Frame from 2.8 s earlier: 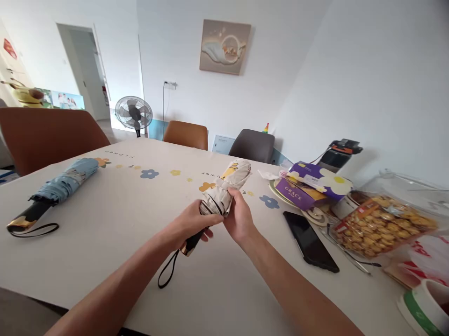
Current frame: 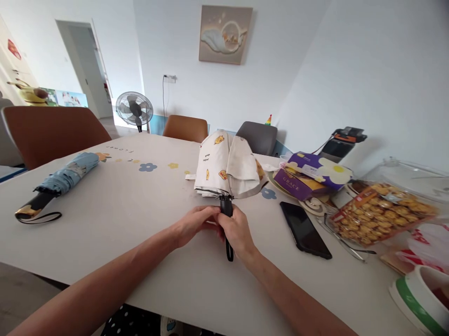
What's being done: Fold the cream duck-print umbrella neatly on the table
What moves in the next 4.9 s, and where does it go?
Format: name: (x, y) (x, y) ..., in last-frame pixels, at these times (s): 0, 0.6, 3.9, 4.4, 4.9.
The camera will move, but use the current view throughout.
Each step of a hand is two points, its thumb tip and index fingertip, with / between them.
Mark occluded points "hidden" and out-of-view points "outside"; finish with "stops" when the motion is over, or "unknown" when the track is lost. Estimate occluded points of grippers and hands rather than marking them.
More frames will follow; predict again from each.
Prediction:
cream duck-print umbrella: (224, 173) (208, 180) hidden hidden hidden
right hand: (216, 215)/(220, 213) (205, 222)/(202, 235) (204, 229)/(204, 233) (205, 229)/(205, 231) (251, 191)/(238, 194)

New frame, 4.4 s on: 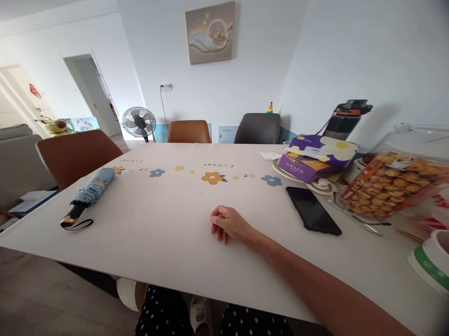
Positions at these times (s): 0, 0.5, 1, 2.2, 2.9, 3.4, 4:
cream duck-print umbrella: hidden hidden (205, 197) (204, 185) (201, 191) (205, 196) (207, 191)
right hand: (212, 219)/(213, 222) (252, 180)/(241, 185) (249, 181)/(242, 186) (261, 184)/(270, 173) (211, 195)/(210, 197) (248, 193)/(252, 189) (250, 166)/(255, 180)

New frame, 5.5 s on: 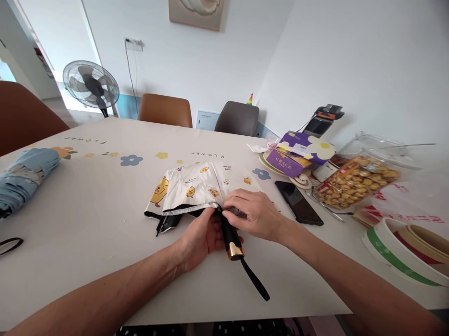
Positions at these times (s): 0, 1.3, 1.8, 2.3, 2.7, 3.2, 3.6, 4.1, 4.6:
cream duck-print umbrella: (205, 191) (211, 191) (197, 184) (195, 185) (200, 186) (202, 176) (201, 185) stops
left hand: (217, 206)/(234, 217) (216, 203)/(222, 222) (205, 193)/(210, 211) (205, 195)/(209, 211) (209, 203)/(213, 212) (210, 198)/(214, 210) stops
right hand: (227, 211)/(226, 212) (246, 213)/(235, 207) (247, 187)/(243, 181) (230, 183)/(235, 189) (209, 148)/(213, 152) (152, 175)/(158, 178) (227, 187)/(222, 181) (228, 208)/(224, 206) (228, 159)/(225, 159)

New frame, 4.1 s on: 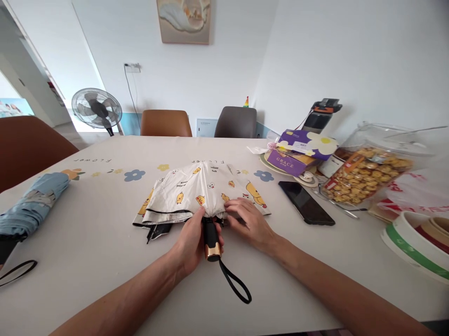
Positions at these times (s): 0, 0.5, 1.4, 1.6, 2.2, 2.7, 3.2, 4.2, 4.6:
cream duck-print umbrella: (202, 193) (202, 193) (204, 193) (203, 194) (201, 194) (205, 194) (203, 193) (199, 198) (200, 183)
left hand: (206, 207)/(216, 219) (207, 207)/(215, 220) (204, 208)/(216, 222) (203, 208)/(215, 221) (206, 206)/(214, 221) (211, 206)/(216, 222) (214, 209)/(217, 222) (214, 212)/(215, 221) (209, 206)/(213, 224)
right hand: (229, 215)/(225, 213) (225, 166)/(223, 166) (219, 161)/(223, 170) (221, 167)/(224, 173) (235, 197)/(230, 195) (229, 221)/(226, 221) (256, 196)/(261, 208) (193, 154)/(201, 159) (155, 171)/(160, 172)

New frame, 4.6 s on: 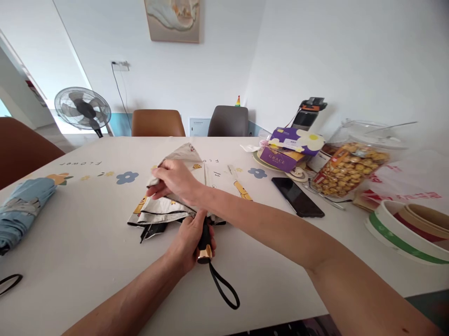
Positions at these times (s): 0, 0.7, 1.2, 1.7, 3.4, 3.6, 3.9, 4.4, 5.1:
cream duck-print umbrella: (196, 182) (194, 195) (192, 204) (192, 188) (196, 198) stops
right hand: (150, 172)/(155, 173) (187, 159)/(186, 163) (167, 207)/(159, 196) (141, 212)/(139, 215) unknown

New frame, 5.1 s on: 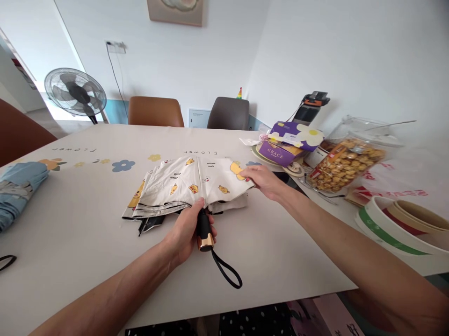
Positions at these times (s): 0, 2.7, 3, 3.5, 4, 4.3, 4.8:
left hand: (205, 199)/(210, 215) (196, 194)/(200, 213) (193, 190)/(196, 212) (195, 193)/(199, 210) (197, 194)/(200, 208) (198, 195)/(205, 205) (201, 198)/(204, 210)
right hand: (239, 175)/(246, 177) (238, 158)/(237, 163) (234, 166)/(229, 172) (244, 167)/(239, 168) (240, 173)/(235, 176) (247, 163)/(242, 162) (206, 143)/(207, 145)

